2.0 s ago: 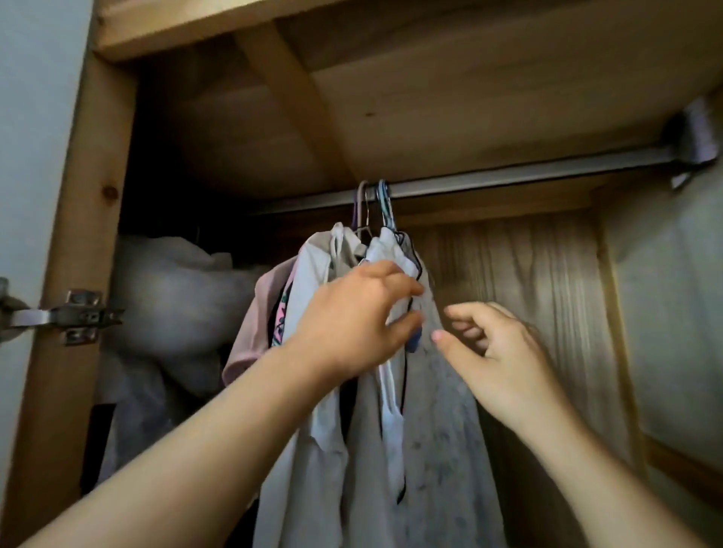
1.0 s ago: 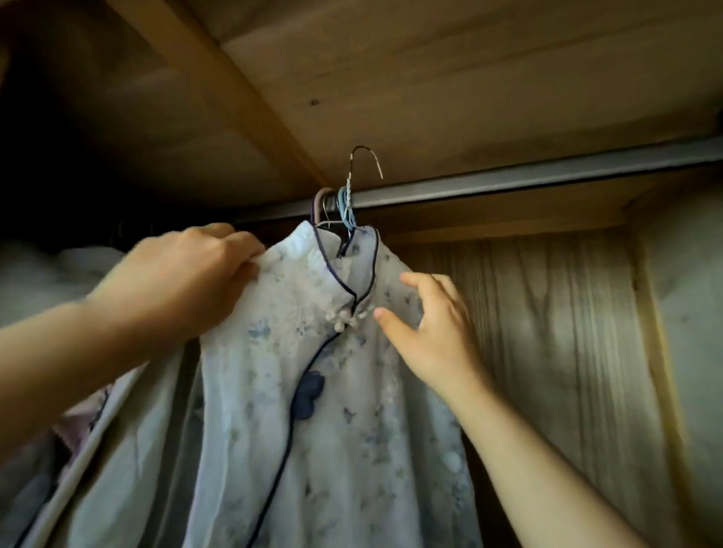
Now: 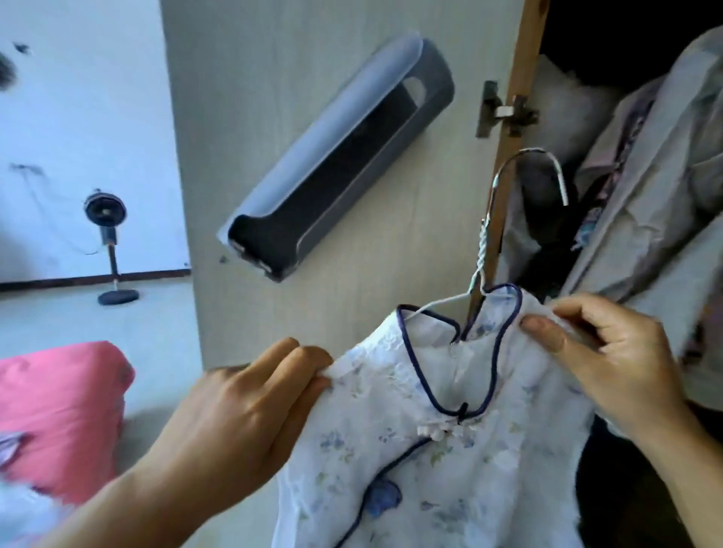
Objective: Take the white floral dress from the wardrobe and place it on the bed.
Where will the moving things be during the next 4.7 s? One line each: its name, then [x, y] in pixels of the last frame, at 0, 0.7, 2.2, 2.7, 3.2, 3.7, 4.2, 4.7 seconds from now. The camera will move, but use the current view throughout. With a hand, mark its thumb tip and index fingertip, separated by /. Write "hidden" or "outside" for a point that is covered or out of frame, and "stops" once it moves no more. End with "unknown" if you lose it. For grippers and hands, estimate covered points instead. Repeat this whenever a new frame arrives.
white floral dress with navy trim: [435, 497] outside outside outside outside stops
left hand: [326, 376]/[328, 366] outside outside outside outside outside outside outside
right hand: [536, 318]/[534, 317] [53, 542]/[55, 417] outside outside outside outside outside outside

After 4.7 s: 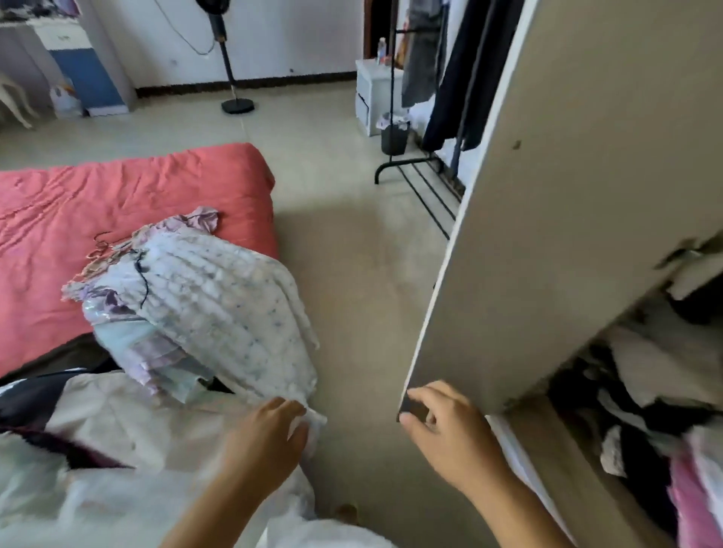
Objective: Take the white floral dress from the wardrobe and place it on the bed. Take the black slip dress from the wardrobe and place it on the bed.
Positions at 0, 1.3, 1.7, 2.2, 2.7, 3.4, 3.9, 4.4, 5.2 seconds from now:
black slip dress on blue hanger: hidden hidden hidden hidden hidden outside outside [514, 382] [184, 383]

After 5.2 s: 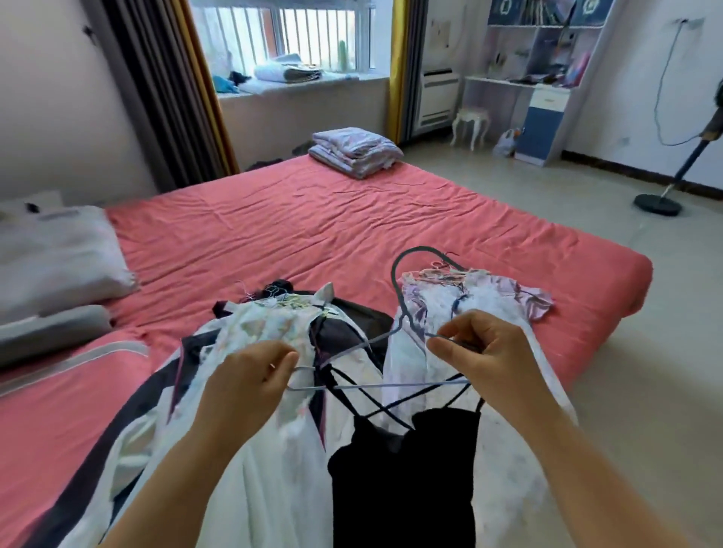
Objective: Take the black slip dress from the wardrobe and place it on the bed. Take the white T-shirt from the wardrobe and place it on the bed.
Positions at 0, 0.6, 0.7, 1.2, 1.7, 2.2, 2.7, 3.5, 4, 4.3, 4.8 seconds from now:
black slip dress on blue hanger: [404, 486] [392, 398] [391, 404] [389, 424] stops
left hand: [293, 354]/[295, 366] [349, 315]/[347, 309] [351, 321]/[348, 318] [357, 342]/[351, 341] [360, 334]/[355, 330] [344, 429]/[352, 410] outside unknown
right hand: [426, 346]/[440, 347] [392, 300]/[391, 288] [389, 306]/[388, 294] [391, 321]/[390, 311] [402, 332]/[402, 319] [423, 475]/[431, 446] outside unknown

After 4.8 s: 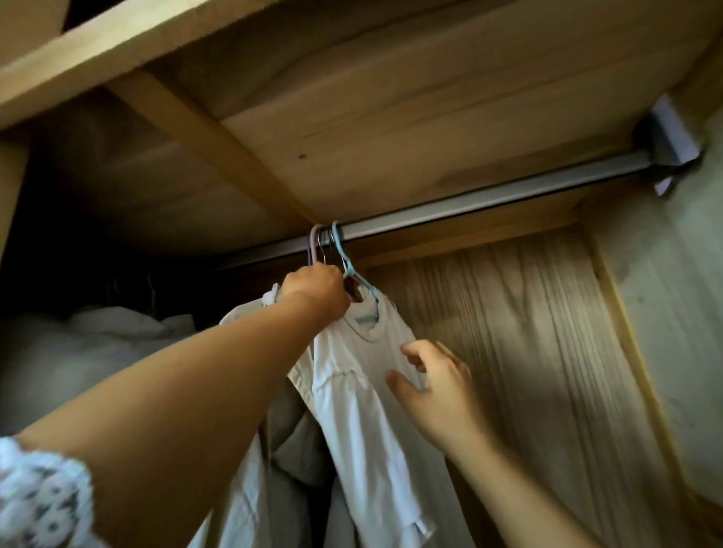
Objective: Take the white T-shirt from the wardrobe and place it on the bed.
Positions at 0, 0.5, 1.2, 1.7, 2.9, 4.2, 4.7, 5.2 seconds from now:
white T-shirt with red logo: [378, 441] [360, 428] [355, 423] outside hidden hidden hidden hidden
left hand: [347, 289]/[329, 285] [336, 252]/[320, 260] [287, 277]/[272, 292] outside unknown
right hand: [387, 363]/[396, 334] [385, 314]/[392, 292] [362, 289]/[381, 251] [234, 428]/[238, 431] unknown

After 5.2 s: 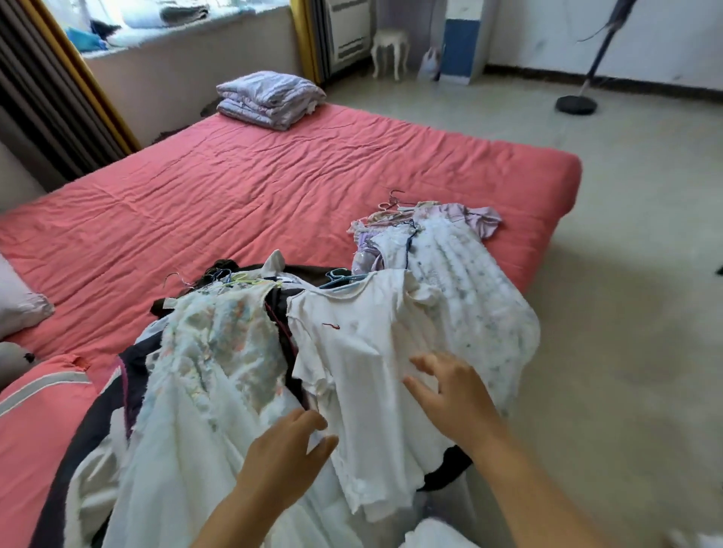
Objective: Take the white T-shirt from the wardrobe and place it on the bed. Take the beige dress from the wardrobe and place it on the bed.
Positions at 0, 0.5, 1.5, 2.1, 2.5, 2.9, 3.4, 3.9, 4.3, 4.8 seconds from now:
left hand: [341, 429]/[335, 416] outside unknown
right hand: [402, 372]/[405, 353] outside unknown

